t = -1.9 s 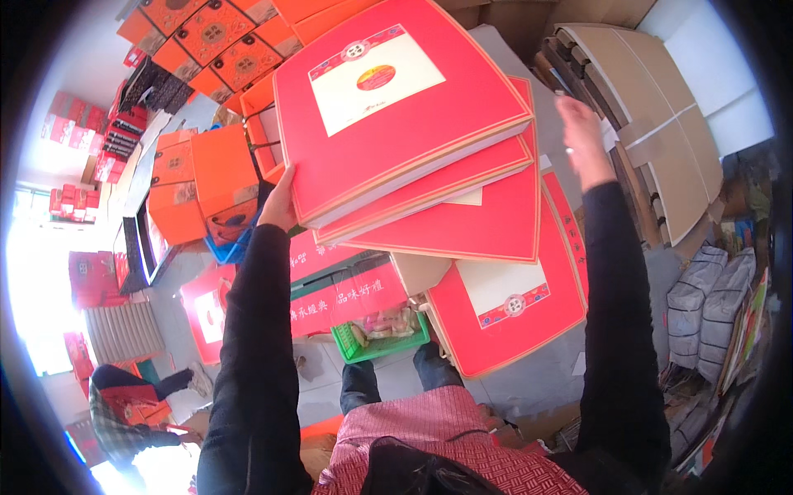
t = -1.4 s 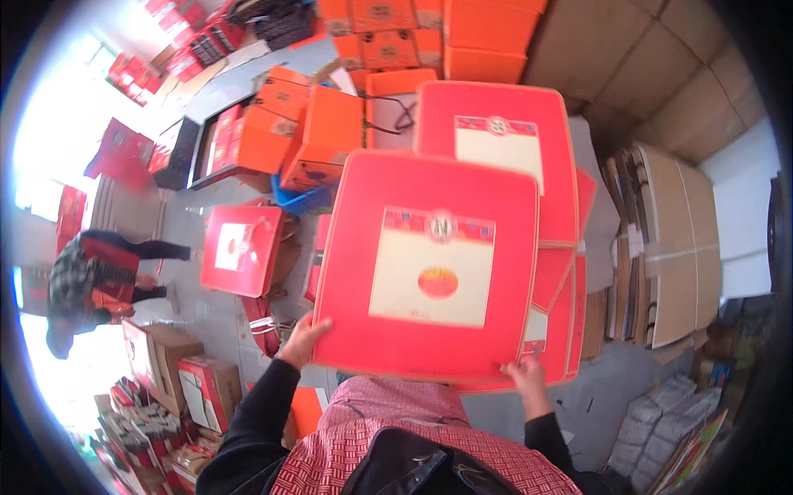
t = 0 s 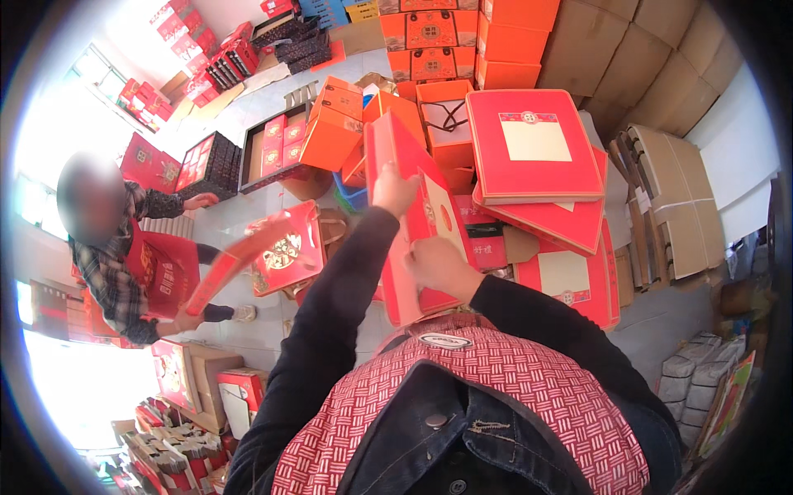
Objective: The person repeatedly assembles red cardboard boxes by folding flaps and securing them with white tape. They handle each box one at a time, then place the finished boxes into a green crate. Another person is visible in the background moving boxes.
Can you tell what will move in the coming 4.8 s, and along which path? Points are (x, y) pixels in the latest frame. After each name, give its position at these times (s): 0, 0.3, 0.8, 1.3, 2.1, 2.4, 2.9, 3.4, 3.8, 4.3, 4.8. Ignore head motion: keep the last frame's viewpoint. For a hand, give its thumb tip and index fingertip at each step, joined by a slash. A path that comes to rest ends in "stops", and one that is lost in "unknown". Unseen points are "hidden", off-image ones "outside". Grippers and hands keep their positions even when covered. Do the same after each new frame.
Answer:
red gift bag with cream label and oval emblem: (415, 217) (414, 232) (419, 236) (427, 240) (430, 239) (430, 240) (438, 238) (442, 239) (443, 232) (428, 234) (439, 220)
cream ribbon handle: (410, 257) (446, 317) (434, 261) (424, 214) (431, 208) (434, 209) (439, 209) (459, 203) (477, 228) (472, 219) (539, 218)
left hand: (414, 177)/(395, 163) (375, 211)/(379, 193) (383, 217)/(382, 205) (401, 222)/(402, 208) (413, 222)/(410, 209) (415, 217)/(414, 208) (427, 199)/(440, 201) (435, 207)/(442, 212) (434, 209)/(437, 216) (400, 236)/(396, 230) (430, 242)/(436, 198)
right hand: (404, 259)/(421, 266) (439, 307)/(441, 307) (429, 296)/(426, 297) (414, 217)/(410, 214) (426, 207)/(429, 205) (426, 207)/(429, 204) (442, 195)/(437, 211) (443, 204)/(458, 214) (456, 198)/(458, 209) (531, 225)/(536, 235) (628, 195)/(627, 200)

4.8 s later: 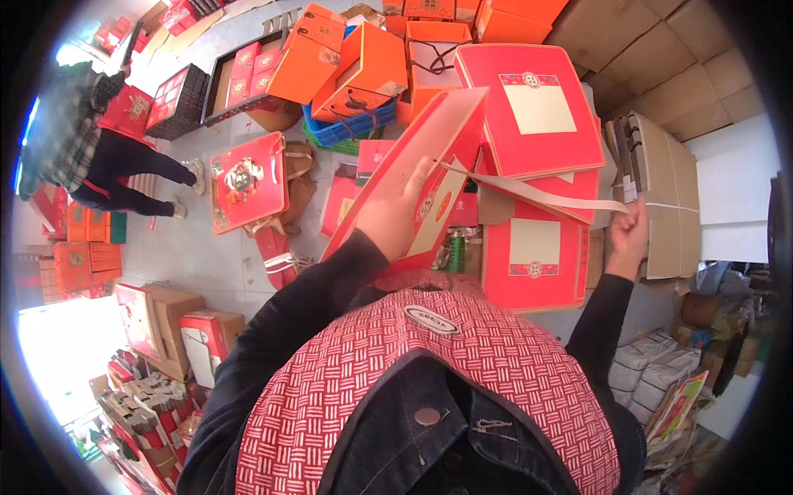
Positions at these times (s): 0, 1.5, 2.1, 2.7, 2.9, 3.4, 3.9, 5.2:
red gift bag with cream label and oval emblem: (419, 186) (407, 186) (407, 186) (418, 192) (435, 195) (418, 169) (414, 165) (428, 189)
cream ribbon handle: (533, 193) (472, 178) (472, 187) (471, 196) (455, 232) (461, 186) (457, 179) hidden
left hand: (404, 210)/(418, 158) (465, 198)/(464, 195) (461, 163)/(455, 158) (386, 222)/(383, 215) (389, 218)/(384, 221) (364, 220)/(361, 213) (363, 222)/(359, 218) (414, 234)/(416, 229)
right hand: (637, 198)/(634, 203) (473, 181)/(465, 175) (449, 190)/(451, 190) (477, 172)/(481, 165) (437, 205)/(432, 197) (386, 221)/(392, 233) (379, 220)/(385, 231) (416, 231)/(416, 229)

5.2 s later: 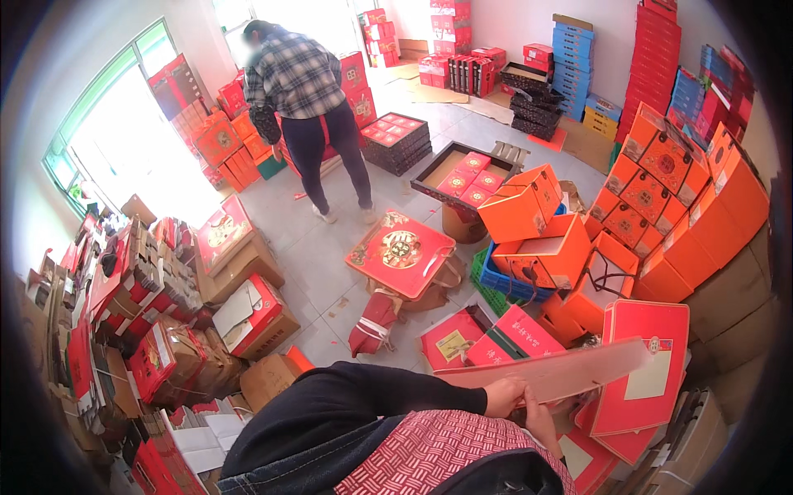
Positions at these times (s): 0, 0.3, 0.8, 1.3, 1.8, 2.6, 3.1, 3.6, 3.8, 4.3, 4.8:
red gift bag with cream label and oval emblem: (551, 374) (552, 390) (552, 377) (557, 408) (552, 408) (564, 362) (565, 371) (551, 357) (538, 354) (501, 348) (501, 338)
cream ribbon handle: hidden hidden (567, 413) hidden hidden (552, 393) hidden hidden hidden hidden hidden
cream ribbon handle: hidden hidden hidden hidden hidden hidden hidden hidden (590, 395) (570, 380) (518, 337)
left hand: (521, 397)/(524, 394) (515, 398)/(516, 394) (513, 401)/(515, 394) (512, 417)/(508, 418) (505, 420)/(505, 418) (568, 367)/(576, 358) (545, 365)/(568, 365) (534, 371)/(538, 344) (522, 371)/(526, 338) (509, 299)/(514, 284) (514, 312)/(523, 306)
right hand: (524, 396)/(520, 395) (512, 417)/(517, 405) (511, 405)/(515, 413) (520, 428)/(520, 419) (524, 426)/(518, 430) (473, 414)/(474, 406) (547, 453)/(543, 450) (579, 388)/(575, 388) (594, 396)/(591, 392) (578, 371)/(579, 376) (527, 311)/(525, 312)

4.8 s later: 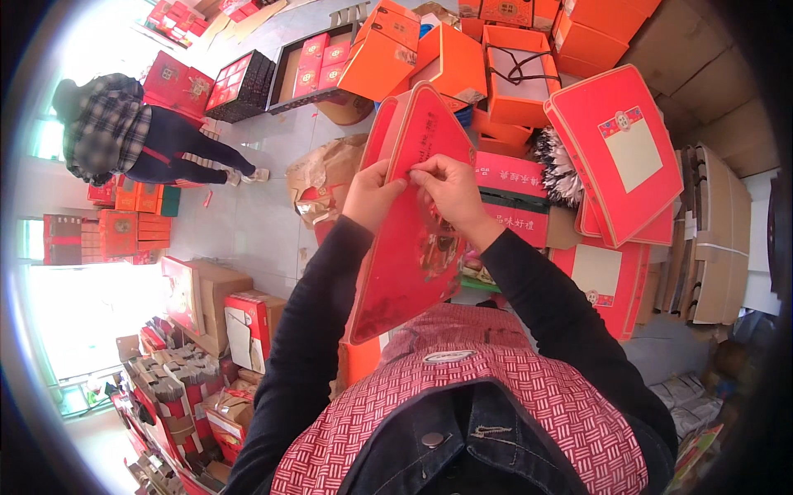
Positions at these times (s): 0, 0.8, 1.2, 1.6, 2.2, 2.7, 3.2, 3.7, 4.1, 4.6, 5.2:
red gift bag with cream label and oval emblem: (409, 217) (404, 215) (418, 214) (424, 191) (439, 193) (440, 197) (427, 206) (414, 204) (420, 197) (427, 196) (435, 201)
cream ribbon handle: (428, 204) (434, 168) (439, 167) (471, 166) (490, 183) (523, 179) (589, 172) (532, 161) (467, 192) (466, 190) (487, 197)
left hand: (404, 182)/(411, 169) (423, 169)/(430, 152) (418, 149)/(431, 152) (451, 152)/(457, 161) (458, 154)/(456, 147) (459, 181)/(450, 168) (419, 149)/(407, 147) (391, 261)/(388, 235) (412, 255)/(404, 227) (417, 254)/(410, 232) (419, 259)/(420, 231)
right hand: (418, 171)/(417, 173) (434, 157)/(438, 158) (438, 156)/(439, 158) (457, 137)/(463, 162) (477, 144)/(487, 163) (446, 152)/(469, 165) (696, 216)/(682, 234) (638, 179)/(627, 172) (433, 251)/(429, 240) (438, 248)/(437, 255) (434, 255)/(446, 263)

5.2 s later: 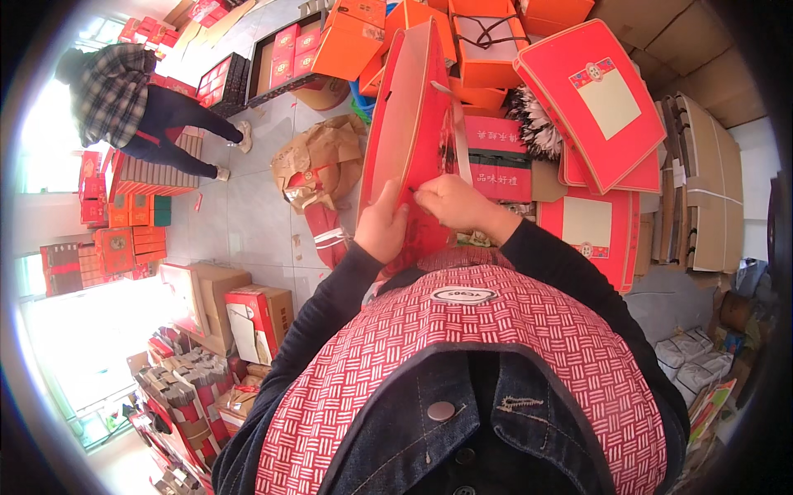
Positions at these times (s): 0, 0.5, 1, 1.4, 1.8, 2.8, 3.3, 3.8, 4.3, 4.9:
red gift bag with cream label and oval emblem: (411, 148) (415, 149) (427, 144) (436, 145) (454, 147) (365, 153) (250, 209) (221, 65) (280, 48) (280, 48)
cream ribbon handle: (460, 139) (470, 143) (467, 137) (470, 139) (481, 172) (415, 166) (262, 183) hidden hidden hidden
left hand: (403, 206)/(400, 179) (401, 215)/(399, 186) (416, 179)/(424, 188) (415, 178)/(424, 177) (427, 224)/(414, 205) (309, 215)/(308, 211) (226, 236)/(226, 234) (199, 103)/(199, 104) (364, 138)/(364, 139) (318, 83)/(322, 86)
right hand: (417, 199)/(429, 207) (410, 197)/(421, 204) (421, 187)/(423, 205) (446, 172)/(449, 203) (447, 211)/(465, 223) (456, 198)/(447, 178) (404, 225)/(404, 216) (395, 223)/(402, 216) (340, 183)/(339, 170) (359, 264)/(354, 267)

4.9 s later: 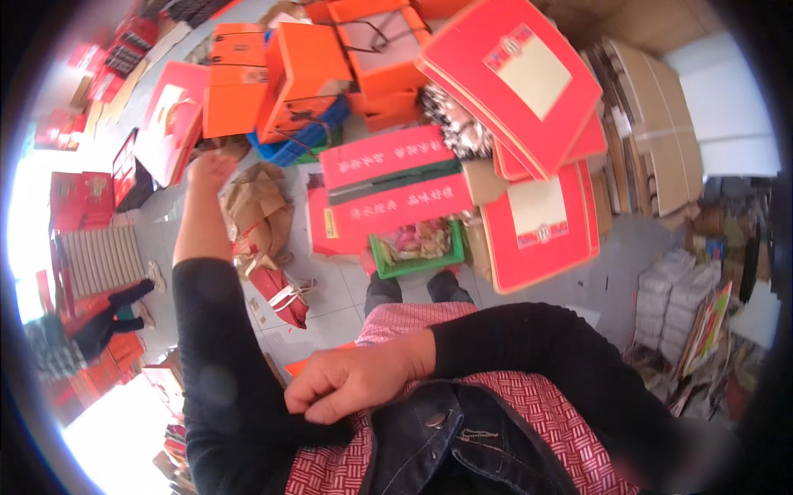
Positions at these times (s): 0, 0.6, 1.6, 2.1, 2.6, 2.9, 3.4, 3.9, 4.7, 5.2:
red gift bag with cream label: (518, 82) (518, 82) (541, 92) (450, 111) (408, 208) (415, 229) (435, 228) (438, 216) (437, 204) (448, 196)
cream ribbon handle: hidden (488, 152) (565, 212) (554, 197) (455, 213) (464, 222) (468, 181) (476, 165) (477, 179) (485, 185)
left hand: (228, 145)/(233, 146) (462, 291)/(461, 289) (490, 101)/(484, 105) (391, 220)/(363, 195) (336, 275)/(331, 263) (295, 237)/(296, 218) (437, 186)/(453, 155) (450, 167)/(455, 146) (466, 158)/(469, 166) (467, 159)/(469, 169)
right hand: (310, 411)/(307, 408) (488, 153)/(486, 160) (583, 224)/(583, 229) (560, 199)/(554, 203) (457, 211)/(451, 215) (458, 219)/(453, 220) (474, 184)/(471, 180) (473, 162)/(475, 166) (476, 176)/(473, 173) (485, 181)/(473, 187)

